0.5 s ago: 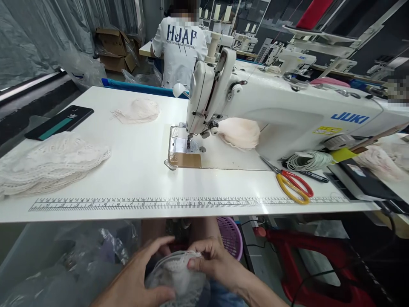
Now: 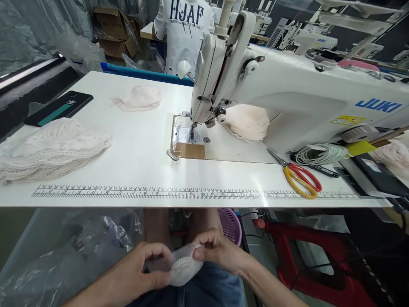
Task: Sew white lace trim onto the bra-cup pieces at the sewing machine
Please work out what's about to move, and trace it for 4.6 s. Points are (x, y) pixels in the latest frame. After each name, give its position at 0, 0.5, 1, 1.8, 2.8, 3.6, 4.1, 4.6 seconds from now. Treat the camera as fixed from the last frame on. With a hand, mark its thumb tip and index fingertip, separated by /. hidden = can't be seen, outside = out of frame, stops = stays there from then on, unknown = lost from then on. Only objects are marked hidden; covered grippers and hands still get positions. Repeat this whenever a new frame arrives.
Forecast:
white lace bra-cup piece with mesh lining: (181, 266) (184, 267) (181, 274) (185, 269) (185, 275) (180, 276) (178, 277) (179, 283)
left hand: (174, 273)/(173, 270) (175, 281)/(173, 275) (169, 293)/(173, 302) (183, 286)/(162, 286) (181, 288)/(162, 289) (175, 286)/(160, 288) (175, 283)/(160, 288) (175, 289)/(161, 293)
right hand: (192, 260)/(189, 260) (192, 259)/(189, 261) (194, 271)/(192, 264) (186, 270)/(187, 268) (186, 291)/(187, 279) (184, 286)/(182, 276) (183, 279)/(183, 272) (188, 279)/(184, 276)

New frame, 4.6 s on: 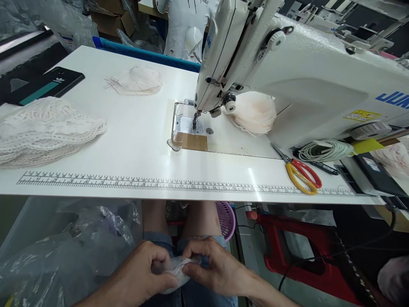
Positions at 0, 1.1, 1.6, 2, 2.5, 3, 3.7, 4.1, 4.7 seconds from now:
left hand: (173, 278)/(159, 281) (173, 282)/(158, 286) (168, 287)/(161, 288) (170, 282)/(163, 287) (166, 281)/(163, 291) (165, 283)/(171, 292) (177, 284)/(166, 289) (171, 289)/(172, 291) (181, 290)/(159, 287)
right hand: (186, 269)/(182, 266) (184, 279)/(182, 269) (180, 282)/(181, 275) (181, 282)/(183, 273) (184, 274)/(187, 266) (187, 282)/(183, 270) (188, 283)/(186, 271) (192, 273)/(189, 264) (184, 276)/(184, 266)

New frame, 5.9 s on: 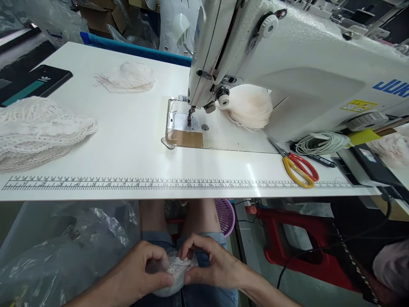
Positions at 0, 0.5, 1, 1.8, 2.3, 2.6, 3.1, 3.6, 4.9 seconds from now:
white lace bra-cup piece with mesh lining: (175, 271) (172, 261) (199, 237) (195, 258) (192, 264) (189, 257) (194, 254) (195, 255) (194, 264)
left hand: (172, 278)/(157, 278) (177, 262)/(158, 259) (118, 112)/(110, 97) (206, 249)/(186, 254) (204, 255)/(181, 258) (206, 248)/(183, 254) (208, 243)/(181, 247) (211, 253)/(187, 252) (200, 257)/(185, 264)
right hand: (183, 285)/(183, 261) (185, 273)/(193, 265) (202, 235)/(206, 229) (215, 252)/(208, 248) (210, 240)/(210, 249) (220, 226)/(217, 234) (247, 234)/(235, 235) (221, 232)/(217, 237) (202, 257)/(201, 261)

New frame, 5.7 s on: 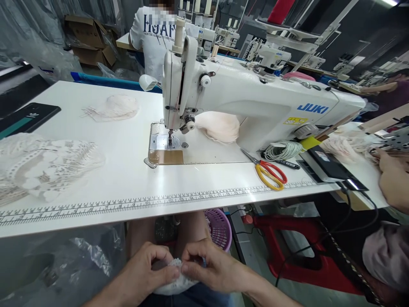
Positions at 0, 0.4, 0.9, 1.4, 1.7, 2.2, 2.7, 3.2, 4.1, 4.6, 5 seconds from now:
white lace bra-cup piece with mesh lining: (176, 280) (175, 277) (152, 184) (162, 165) (161, 161) (168, 155) (167, 151) (167, 151) (171, 157) (170, 180) (168, 229)
left hand: (183, 269)/(167, 280) (182, 273)/(169, 275) (169, 167)/(152, 160) (167, 155)/(163, 150) (161, 151)/(160, 147) unknown
right hand: (182, 268)/(184, 275) (182, 263)/(185, 273) (182, 165)/(184, 173) (182, 155)/(172, 155) (180, 155)/(173, 156) (179, 151)/(173, 152) (180, 148)/(174, 146) (180, 145)/(174, 144) (176, 153)/(175, 148) (179, 170)/(185, 169) (175, 223)/(177, 219)

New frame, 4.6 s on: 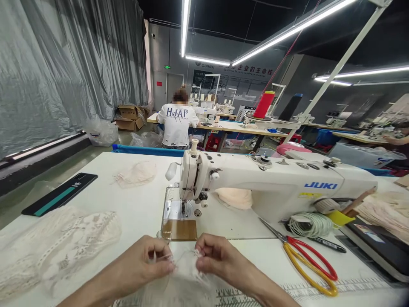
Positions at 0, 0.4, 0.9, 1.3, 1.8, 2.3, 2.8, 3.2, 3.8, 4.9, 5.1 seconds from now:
white lace bra-cup piece with mesh lining: (182, 277) outside outside outside outside outside outside outside outside outside outside
left hand: (177, 265)/(169, 272) outside outside outside outside outside outside outside outside outside outside
right hand: (193, 265)/(199, 259) outside outside outside outside outside outside outside outside outside (217, 304)/outside

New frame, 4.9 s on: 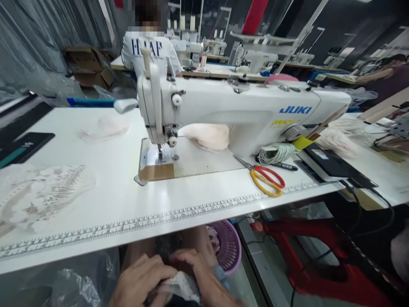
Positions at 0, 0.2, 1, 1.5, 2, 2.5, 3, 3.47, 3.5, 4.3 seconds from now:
white lace bra-cup piece with mesh lining: (180, 287) (174, 244) (170, 176) (170, 164) (168, 162) (169, 162) (169, 162) (168, 161) (168, 161) (166, 159)
left hand: (167, 274)/(174, 275) (161, 216)/(153, 232) (158, 176)/(165, 173) (155, 160)/(161, 161) (158, 166)/(167, 166) (160, 163)/(165, 166) (160, 167)/(167, 167) (161, 165)/(167, 167) (161, 165)/(167, 166) (159, 156)/(165, 154)
right hand: outside/(177, 266) (187, 212)/(187, 219) (165, 181)/(168, 169) (169, 164)/(166, 155) (166, 172)/(169, 172) (163, 174)/(170, 172) (165, 172)/(172, 174) (164, 175)/(171, 175) (163, 175)/(171, 175) (162, 177)/(165, 155)

